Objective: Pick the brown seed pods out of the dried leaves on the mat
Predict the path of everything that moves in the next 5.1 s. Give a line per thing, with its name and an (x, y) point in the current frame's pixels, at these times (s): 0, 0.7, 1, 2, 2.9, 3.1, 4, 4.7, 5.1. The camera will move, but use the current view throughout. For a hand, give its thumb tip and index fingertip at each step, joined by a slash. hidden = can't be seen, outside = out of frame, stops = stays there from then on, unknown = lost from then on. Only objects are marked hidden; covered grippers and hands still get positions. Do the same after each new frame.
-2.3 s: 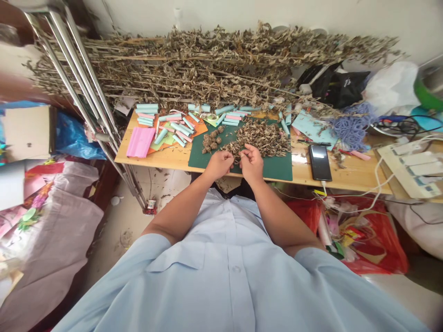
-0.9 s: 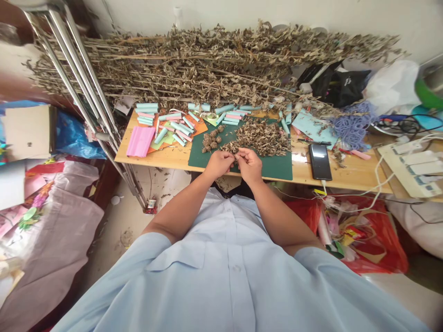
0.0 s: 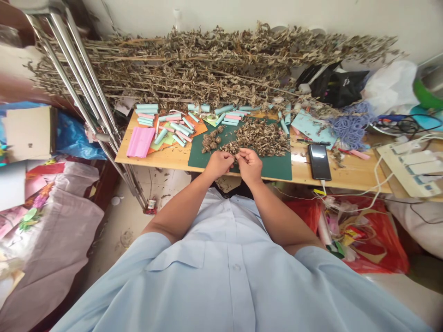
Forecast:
left hand: (232, 160)/(233, 166) (232, 160)/(234, 166) (232, 159)/(233, 165) (227, 150)/(226, 153) (225, 156)/(226, 165) (226, 156)/(226, 164) (229, 159)/(228, 165) stops
right hand: (237, 156)/(240, 150) (239, 154)/(243, 149) (241, 152)/(244, 148) (237, 162)/(239, 159) (240, 185)/(234, 183) (243, 181)/(238, 179) (246, 157)/(245, 146) (248, 148)/(247, 139) (248, 148)/(244, 137)

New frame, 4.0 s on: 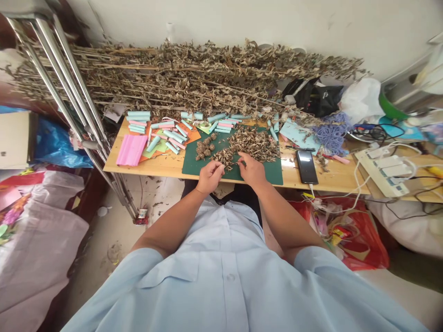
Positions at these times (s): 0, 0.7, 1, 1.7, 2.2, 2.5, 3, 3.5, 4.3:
left hand: (223, 166)/(223, 172) (223, 167)/(223, 173) (223, 167)/(223, 172) (227, 166)/(227, 163) stops
right hand: (240, 164)/(238, 153) (241, 155)/(240, 146) (241, 155)/(237, 144) (237, 160)/(239, 150) (232, 162)/(234, 154) (235, 169)/(236, 162) (234, 182)/(232, 181) (234, 150)/(225, 149) (253, 158)/(246, 158)

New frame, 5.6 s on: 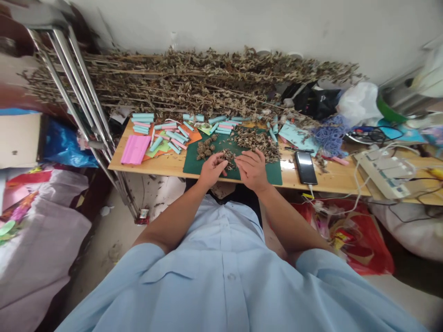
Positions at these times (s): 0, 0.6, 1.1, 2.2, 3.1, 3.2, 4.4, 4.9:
left hand: (227, 162)/(225, 156) (226, 166)/(225, 163) (228, 167)/(228, 168) (226, 168)/(226, 171) (221, 160)/(224, 157) (223, 159)/(225, 153) (227, 168)/(229, 170) (225, 163)/(225, 166)
right hand: (239, 165)/(233, 162) (231, 166)/(230, 164) (230, 165)/(232, 159) (237, 161)/(240, 156) (241, 166)/(244, 162) (240, 167)/(244, 163) (236, 165)/(239, 160) (235, 181)/(234, 176)

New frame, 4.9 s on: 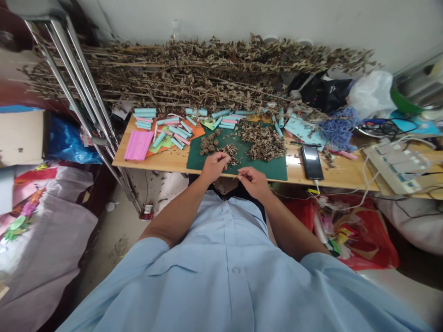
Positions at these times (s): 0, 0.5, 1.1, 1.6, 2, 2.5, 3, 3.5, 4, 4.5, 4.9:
dried leafy sprig: hidden hidden hidden hidden (255, 151) (255, 151) (236, 157) (238, 157) (238, 158) (236, 159) (236, 160)
left hand: (229, 158)/(229, 162) (228, 151)/(225, 157) (227, 153)/(224, 159) (234, 155)/(232, 162) (239, 162)/(236, 166) (237, 161)/(237, 162) (236, 159)/(237, 158) (234, 157)/(234, 156) (236, 158)/(234, 157) (237, 161)/(236, 155) (237, 160)/(235, 159)
right hand: (239, 176)/(238, 172) (240, 181)/(236, 179) (239, 180)/(236, 178) (250, 170)/(248, 167) (258, 156)/(255, 153) (261, 152)/(260, 149) (239, 157)/(239, 155) (243, 155)/(242, 154) (243, 155)/(243, 154) (238, 160)/(237, 158) (238, 161)/(238, 159)

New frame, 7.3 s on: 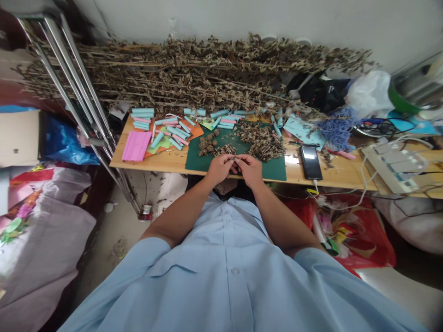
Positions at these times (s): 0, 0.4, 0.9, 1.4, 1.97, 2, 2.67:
left hand: (236, 161)/(238, 159) (234, 158)/(237, 158) (227, 156)/(228, 158) (225, 156)/(226, 154) (227, 158)/(228, 158) (227, 158)/(228, 159) (229, 161)/(231, 162)
right hand: (236, 160)/(235, 158) (236, 160)/(234, 157) (236, 159)/(234, 156) (235, 158)/(231, 152) (239, 159)/(234, 154) (243, 157)/(237, 153) (258, 147)/(256, 146)

